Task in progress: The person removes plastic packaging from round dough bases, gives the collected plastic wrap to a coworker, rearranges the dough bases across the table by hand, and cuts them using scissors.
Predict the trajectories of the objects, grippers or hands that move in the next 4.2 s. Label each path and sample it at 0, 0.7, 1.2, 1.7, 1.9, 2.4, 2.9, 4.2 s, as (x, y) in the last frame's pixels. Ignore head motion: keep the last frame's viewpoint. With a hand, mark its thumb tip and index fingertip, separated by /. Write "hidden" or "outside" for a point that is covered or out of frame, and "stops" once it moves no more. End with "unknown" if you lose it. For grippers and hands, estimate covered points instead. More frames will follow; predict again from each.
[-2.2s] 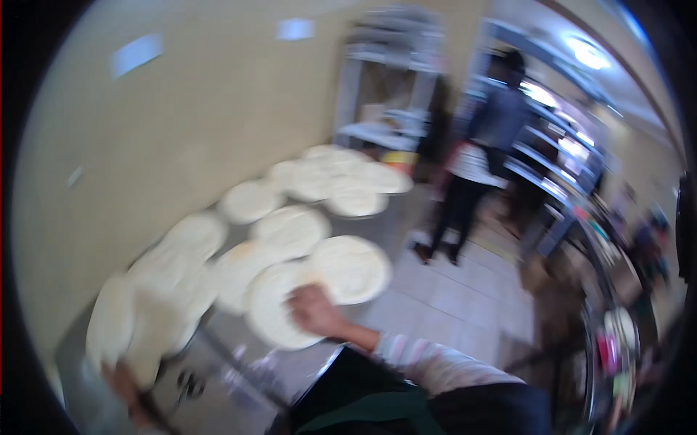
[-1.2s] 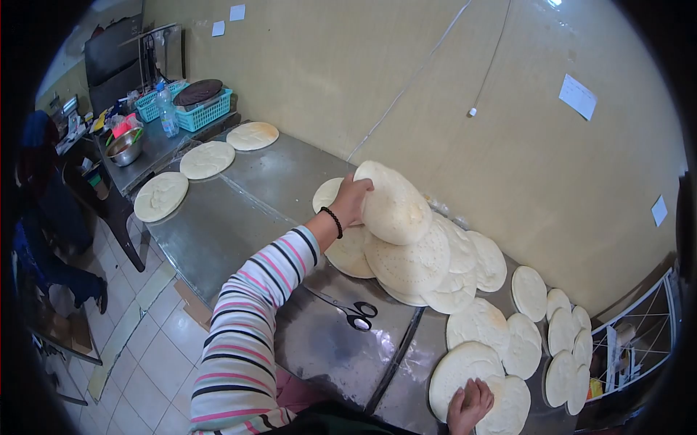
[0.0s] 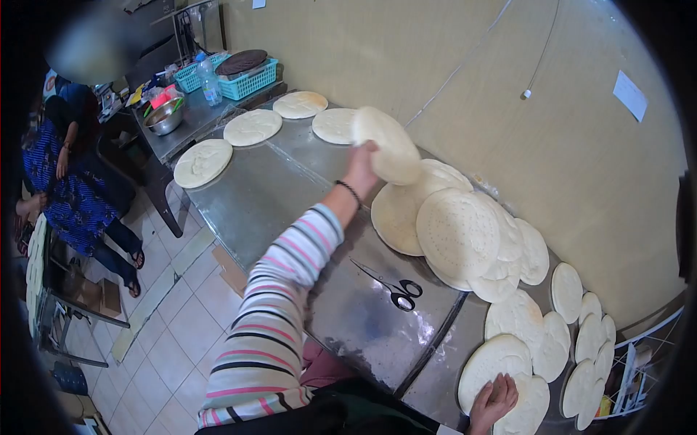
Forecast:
round dough base: (388, 146) (288, 154) stops
round dough base: (399, 220) (399, 220) (403, 221) (310, 182) (234, 223) (236, 195) stops
round dough base: (457, 235) (457, 235) (457, 235) (457, 235) (457, 235) (457, 235) (466, 262) (349, 248)
left hand: (378, 146)/(380, 138) (326, 158)/(313, 166) (400, 197)/(378, 178) (274, 174)/(264, 168) (212, 232)/(207, 222) (205, 204)/(185, 203) (444, 252)/(428, 234) (303, 258)/(316, 244)

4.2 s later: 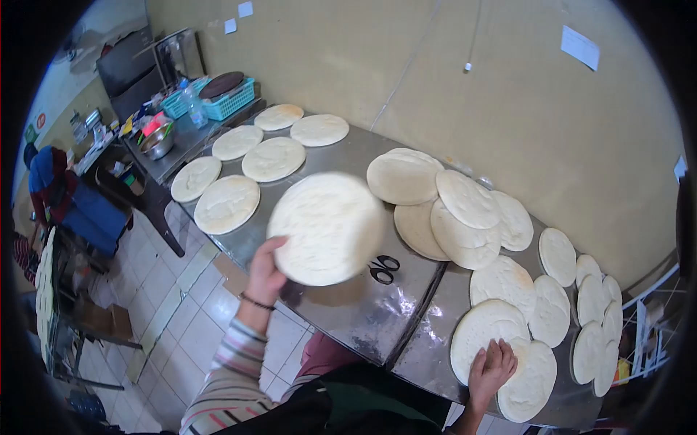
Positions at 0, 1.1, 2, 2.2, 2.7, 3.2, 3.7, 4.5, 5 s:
round dough base: (326, 228) (283, 247) (283, 247) (283, 247) (283, 247) (276, 251) (267, 247) (277, 248) (277, 248)
round dough base: (403, 178) (407, 172) (325, 189) stops
round dough base: hidden hidden (413, 169) (411, 169) (372, 153) stops
black-handled scissors: (380, 268) (380, 268) (380, 268) (380, 268) (380, 268) (380, 268) (380, 268) (452, 358) (507, 358)
left hand: (285, 240)/(297, 228) (388, 174)/(373, 176) (419, 183)/(410, 169) (413, 179)/(405, 163) (380, 156)/(360, 148) (323, 260)/(322, 229) (317, 248)/(318, 225) (439, 355)/(454, 340) (421, 210)/(407, 188)
right hand: (486, 354)/(496, 345) (483, 352)/(493, 342) (485, 354)/(495, 345) (484, 353)/(493, 344) (483, 353)/(493, 344) (484, 352)/(493, 343) (486, 353)/(495, 343) (452, 367)/(461, 359) (498, 361)/(501, 366)

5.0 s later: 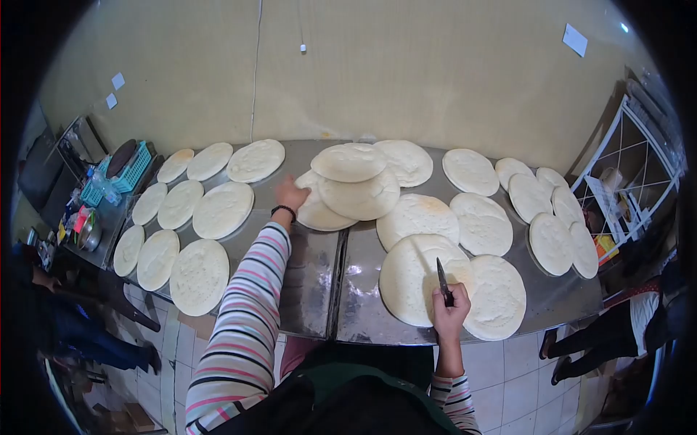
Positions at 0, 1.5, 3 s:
round dough base: (320, 203) (301, 280) (287, 284)
round dough base: (348, 162) (324, 158) (311, 158)
black-handled scissors: (444, 285) (425, 277) (418, 280)
left hand: (310, 190)/(291, 177) (299, 153)/(298, 151) (321, 268)/(322, 248)

